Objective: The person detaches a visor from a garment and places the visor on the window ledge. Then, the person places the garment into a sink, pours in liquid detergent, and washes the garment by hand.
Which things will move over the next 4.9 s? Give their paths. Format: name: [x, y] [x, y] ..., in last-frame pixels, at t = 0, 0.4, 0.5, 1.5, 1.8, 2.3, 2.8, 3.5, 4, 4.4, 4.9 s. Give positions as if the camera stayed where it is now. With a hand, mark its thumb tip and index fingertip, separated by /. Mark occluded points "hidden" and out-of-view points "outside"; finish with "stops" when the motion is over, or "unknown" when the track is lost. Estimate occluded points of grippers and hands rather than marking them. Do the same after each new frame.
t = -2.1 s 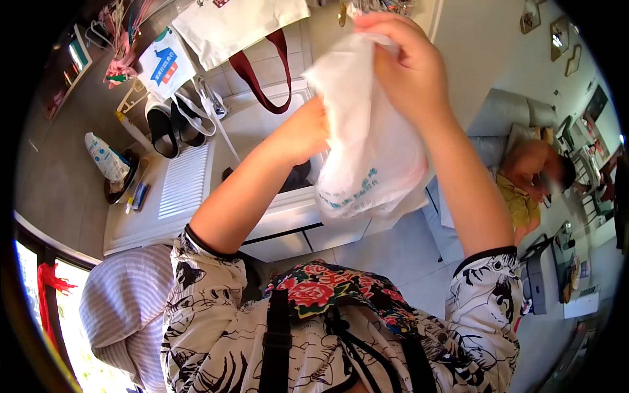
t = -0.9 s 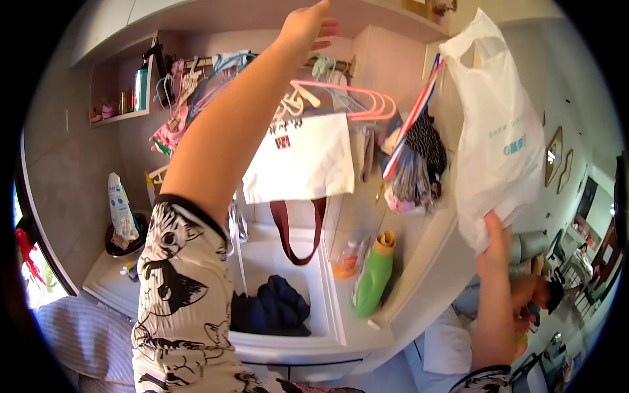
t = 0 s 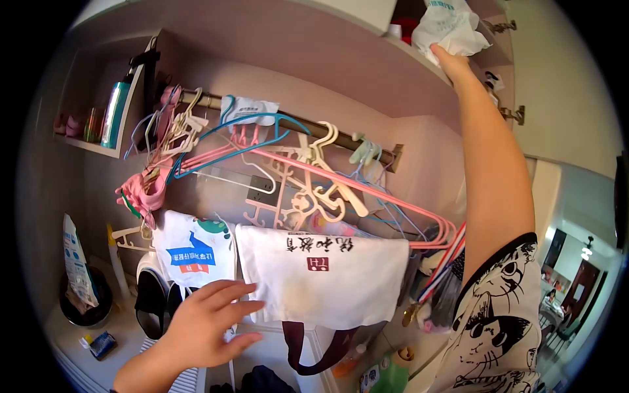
white plastic bag: [449, 27] [439, 32] [439, 31] [429, 31] [428, 32] hidden hidden hidden hidden hidden hidden
dark navy garment: [263, 381] [263, 381] [263, 381] [263, 381] [263, 381] [263, 381] [263, 381] [263, 381] [263, 381] outside outside
left hand: [260, 336]/[260, 306] [217, 356]/[215, 330] [214, 359]/[213, 333] [190, 353]/[187, 332] [190, 362]/[188, 342] outside/[173, 383] outside outside outside outside outside
right hand: [433, 40]/[458, 51] [422, 57]/[429, 71] [425, 53]/[431, 67] [424, 48]/[425, 70] [439, 33]/[442, 41] [550, 180]/[553, 170] [538, 333]/[546, 315] outside outside outside outside/[265, 390]

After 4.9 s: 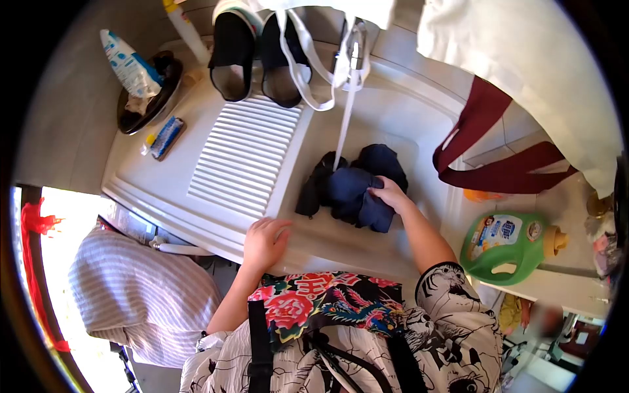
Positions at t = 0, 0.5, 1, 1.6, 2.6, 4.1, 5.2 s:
green detergent bottle: [506, 248] [506, 248] [485, 259] [367, 181] [368, 173] [491, 216] [461, 253]
left hand: [287, 231]/[288, 221] [290, 233]/[292, 226] [291, 235]/[293, 228] [288, 237]/[289, 229] [290, 237]/[291, 229] [290, 239]/[291, 231] [294, 239]/[296, 232]
right hand: [369, 186]/[373, 176] [506, 271]/[526, 279] [479, 301]/[489, 296] [379, 183]/[386, 179] [378, 173]/[385, 171] [435, 219]/[434, 206] [471, 295]/[486, 284]

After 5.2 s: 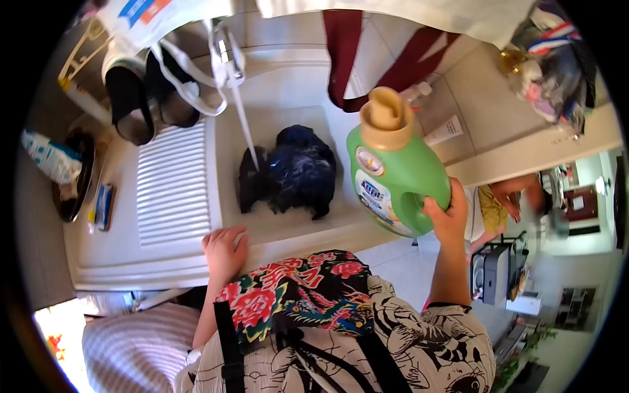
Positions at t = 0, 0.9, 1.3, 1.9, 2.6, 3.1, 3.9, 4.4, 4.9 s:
dark navy garment: [291, 174] [291, 174] [290, 174] [290, 167] [295, 196] [282, 176] [283, 174] [288, 195] [285, 179]
green detergent bottle: [396, 169] [446, 154] stops
left hand: [243, 236]/[242, 229] [248, 220]/[248, 208] [281, 160]/[271, 145] [266, 149]/[258, 148] [277, 177]/[272, 170] [281, 151]/[278, 153] [269, 135]/[264, 139] [284, 190]/[278, 173] [274, 143]/[272, 149]
right hand: [426, 198]/[435, 181] [457, 191]/[478, 194] [292, 147]/[299, 123] [281, 131]/[285, 125] [287, 173]/[284, 153] [297, 168]/[299, 156] [293, 140]/[296, 140] [286, 177]/[285, 168] [292, 156]/[299, 165]

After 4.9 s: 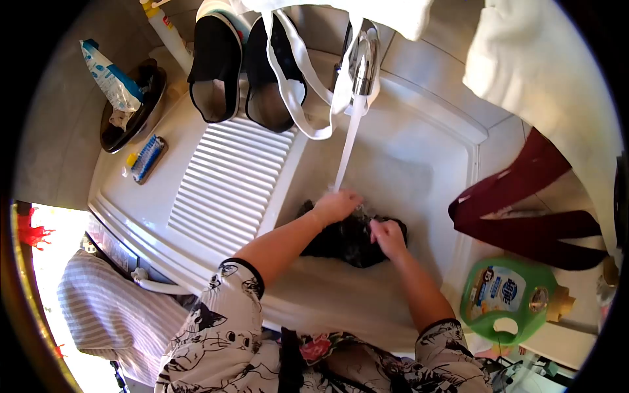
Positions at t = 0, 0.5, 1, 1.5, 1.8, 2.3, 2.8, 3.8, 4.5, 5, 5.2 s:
dark navy garment: [352, 238] [350, 248] [351, 248] [348, 258] [349, 252] [359, 234] [374, 228] [357, 210] [345, 236] [352, 224] [356, 226]
chrome faucet lever: [352, 44] [352, 44] [352, 44] [349, 43] [362, 56] stops
left hand: [362, 199]/[355, 201] [348, 224]/[346, 219] [352, 243]/[345, 223] [331, 270]/[346, 242] [331, 273]/[350, 235] [348, 241]/[351, 217] [356, 200]/[360, 185] [348, 206]/[347, 189] [350, 240]/[355, 213] [352, 201]/[347, 186] [362, 195]/[352, 183]
right hand: [372, 220]/[374, 231] [361, 219]/[367, 214] [363, 239]/[369, 237] [319, 121]/[365, 94] [351, 181]/[370, 153] [381, 212]/[383, 206] [439, 213]/[439, 203] [369, 203]/[379, 193] [357, 264]/[358, 242] [364, 206]/[374, 195] [373, 203]/[382, 193]

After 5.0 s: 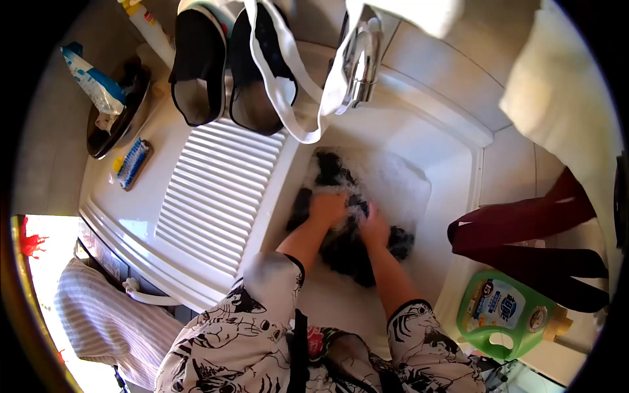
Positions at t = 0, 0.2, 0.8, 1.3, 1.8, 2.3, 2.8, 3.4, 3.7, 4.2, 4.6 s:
dark navy garment: [347, 231] [351, 234] [345, 265] [353, 237] [370, 247] [353, 253] [361, 226] [368, 256] [384, 260] [358, 250] [349, 234]
left hand: [347, 207]/[342, 191] [358, 202]/[347, 188] [338, 265]/[342, 238] [355, 207]/[348, 193] [363, 203]/[350, 212] [339, 278]/[343, 242] [352, 240]/[352, 208] [363, 225]/[385, 204] [469, 290]/[518, 252] [315, 235]/[324, 214] [328, 259]/[341, 215]
right hand: [359, 212]/[370, 200] [369, 210]/[379, 199] [343, 287]/[348, 266] [365, 215]/[373, 212] [396, 252]/[399, 247] [350, 256]/[360, 231] [391, 187]/[393, 191] [407, 240]/[421, 229] [358, 220]/[373, 195] [395, 256]/[403, 238] [358, 250]/[356, 211]

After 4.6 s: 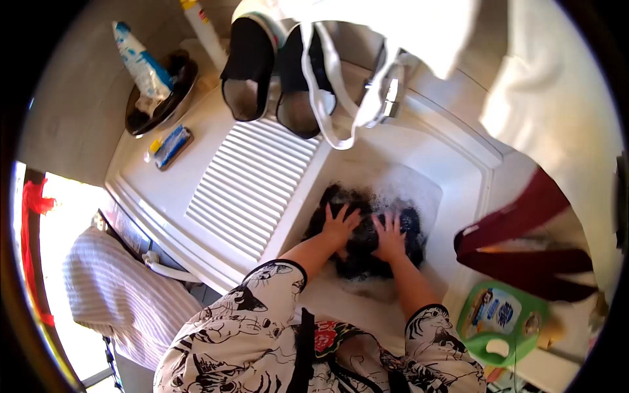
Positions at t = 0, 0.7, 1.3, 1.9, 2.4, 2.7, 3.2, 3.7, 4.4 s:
dark navy garment: [366, 234] [366, 247] [375, 247] [403, 250] [418, 221] [425, 221] [364, 234] [333, 229] [287, 206]
left hand: [344, 255]/[360, 216] [349, 233]/[350, 224] [362, 224]/[374, 235] [381, 204]/[413, 213] [413, 201]/[444, 202] [416, 200]/[447, 205] [370, 220]/[379, 200] [314, 194]/[331, 165] [289, 204]/[289, 180]
right hand: [372, 250]/[374, 214] [376, 243]/[388, 222] [385, 247]/[398, 231] [458, 250]/[444, 220] [408, 237]/[391, 220] [392, 217]/[380, 200] [392, 216]/[383, 200] [379, 207]/[362, 195] [323, 178]/[322, 180]

